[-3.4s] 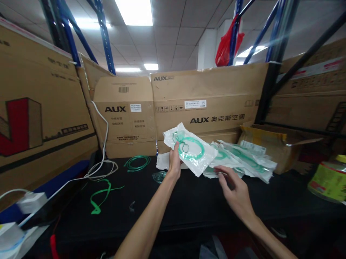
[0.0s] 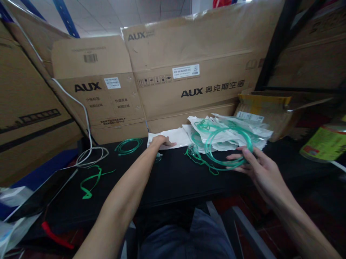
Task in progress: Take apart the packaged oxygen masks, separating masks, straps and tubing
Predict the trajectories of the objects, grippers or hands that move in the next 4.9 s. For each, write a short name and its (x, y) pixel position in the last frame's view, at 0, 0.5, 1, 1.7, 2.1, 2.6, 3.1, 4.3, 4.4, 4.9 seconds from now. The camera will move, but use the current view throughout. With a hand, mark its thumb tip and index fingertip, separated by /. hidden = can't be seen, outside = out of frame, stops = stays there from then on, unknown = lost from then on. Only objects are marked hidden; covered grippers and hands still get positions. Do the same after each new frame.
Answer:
coiled green oxygen tubing: (229, 147) (223, 157) (195, 169) (183, 170) (183, 171) (184, 170) (183, 171) (190, 165) (191, 166) (195, 165)
clear green oxygen mask: (191, 150) (192, 156) (163, 179) (154, 181) (154, 183) (156, 184) (156, 185) (150, 180) (152, 179) (147, 174)
green elastic strap: (203, 162) (201, 167) (179, 176) (158, 189) (160, 196) (161, 194) (161, 196) (171, 176) stops
right hand: (241, 150)/(237, 149) (236, 157)/(231, 155) (200, 159)/(198, 162) (168, 181)/(166, 181) (168, 184)/(169, 184) (170, 181)/(172, 189) (169, 181)/(170, 188) (177, 178)/(174, 175) (183, 175)/(178, 169) (193, 180)/(189, 178)

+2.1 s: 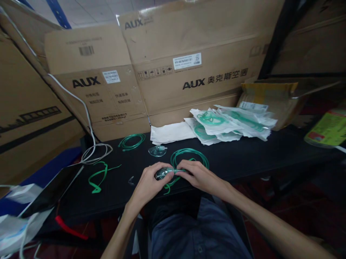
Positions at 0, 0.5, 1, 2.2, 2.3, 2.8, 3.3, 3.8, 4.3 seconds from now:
coiled green oxygen tubing: (190, 161) (190, 161) (190, 161) (197, 156) (197, 156) (201, 155) (202, 154) (205, 152) (203, 141)
clear green oxygen mask: (163, 173) (165, 174) (165, 174) (158, 171) (161, 170) (156, 165) stops
green elastic strap: (171, 184) (172, 182) (172, 183) (179, 165) stops
left hand: (173, 173)/(174, 172) (171, 174)/(171, 172) (172, 175)/(173, 172) (165, 169)/(166, 166) (167, 168)/(168, 165) (191, 150)/(183, 149) (188, 150)/(186, 146) (195, 145)/(193, 147) (197, 142)/(197, 149)
right hand: (176, 174)/(176, 175) (178, 172)/(179, 179) (176, 172)/(178, 178) (185, 168)/(181, 166) (190, 166)/(184, 160) (200, 170)/(195, 168) (204, 168)/(199, 164) (204, 168)/(197, 161) (206, 162)/(196, 150)

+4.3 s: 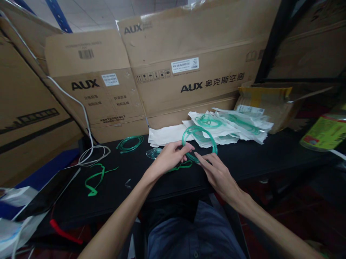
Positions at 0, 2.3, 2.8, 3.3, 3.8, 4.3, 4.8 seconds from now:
coiled green oxygen tubing: (199, 145) (131, 145) (132, 143) (129, 143) stops
clear green oxygen mask: (152, 168) (152, 168) (152, 168) (152, 168) (160, 160) (167, 159) (169, 162)
green elastic strap: (181, 166) (181, 166) (181, 166) (181, 166) (169, 170) (163, 168) (165, 167)
small metal nose clip: hidden hidden hidden hidden (157, 163) (165, 156) hidden
left hand: (194, 145)/(193, 152) (136, 152)/(133, 148) (136, 146)/(137, 145) (142, 146)/(144, 146) (159, 166)/(163, 158) (160, 158)/(159, 159) (166, 165)/(168, 164)

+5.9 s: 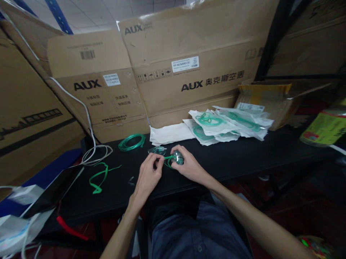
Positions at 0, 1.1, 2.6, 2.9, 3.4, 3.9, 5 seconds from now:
green elastic strap: (168, 160) (168, 166) (174, 180) (174, 180) (176, 184) (144, 165) (104, 174)
left hand: (163, 158)/(165, 160) (168, 161)/(171, 158) (168, 162)/(167, 170) (166, 162)/(164, 172) (168, 166)/(167, 175) (133, 145)/(137, 150) (147, 158)/(148, 160)
right hand: (174, 164)/(172, 156) (174, 164)/(170, 153) (172, 165)/(162, 149) (171, 166)/(162, 147) (172, 162)/(165, 144) (174, 158)/(171, 140) (170, 168)/(166, 153)

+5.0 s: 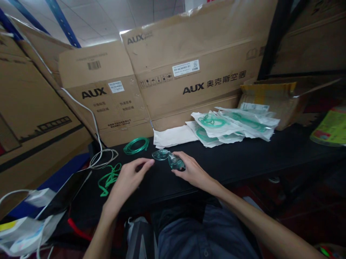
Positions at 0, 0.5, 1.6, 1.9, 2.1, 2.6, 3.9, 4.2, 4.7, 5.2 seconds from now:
clear green oxygen mask: (176, 163) (175, 159) (179, 161) (180, 161) (180, 162) (181, 161) (182, 166) (182, 169) (182, 170) (181, 173)
small metal nose clip: hidden (168, 157) (171, 159) (173, 160) (172, 159) (173, 157) (175, 164) (174, 167) (173, 169) (171, 170)
left hand: (152, 161)/(152, 163) (166, 157)/(170, 161) (170, 160)/(173, 158) (173, 162)/(174, 159) (173, 162)/(173, 160) (173, 161)/(174, 161) (176, 169)/(178, 159) (175, 172)/(177, 162) (173, 173)/(176, 164) (172, 174)/(175, 167)
right hand: (174, 171)/(170, 156) (174, 166)/(170, 151) (175, 161)/(173, 157) (176, 161)/(174, 159) (176, 161)/(174, 159) (177, 158)/(172, 156) (176, 158)/(176, 159) (176, 165)/(177, 165) (177, 170)/(176, 170) (176, 171)/(176, 175)

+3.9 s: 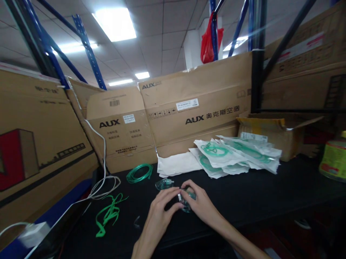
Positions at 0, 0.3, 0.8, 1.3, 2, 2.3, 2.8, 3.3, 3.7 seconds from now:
clear green oxygen mask: (187, 200) (188, 204) (188, 205) (186, 209) (184, 211) (185, 211) (184, 195) (169, 180) (166, 182)
small metal nose clip: (180, 197) (179, 201) (178, 204) (176, 205) (154, 218) (141, 218) hidden hidden hidden
left hand: (181, 203)/(183, 192) (180, 207)/(182, 195) (178, 208)/(181, 197) (177, 209)/(180, 202) (153, 219)/(153, 217) (142, 223)/(145, 208) (149, 205)/(152, 193) (164, 186)/(166, 179) (164, 185)/(165, 178)
right hand: (181, 191)/(180, 192) (181, 199)/(182, 198) (182, 205)/(181, 205) (181, 206)/(181, 212) (180, 209)/(181, 214) (181, 209)/(181, 213) (180, 196)/(178, 191) (172, 181)/(170, 175) (171, 182)/(168, 176)

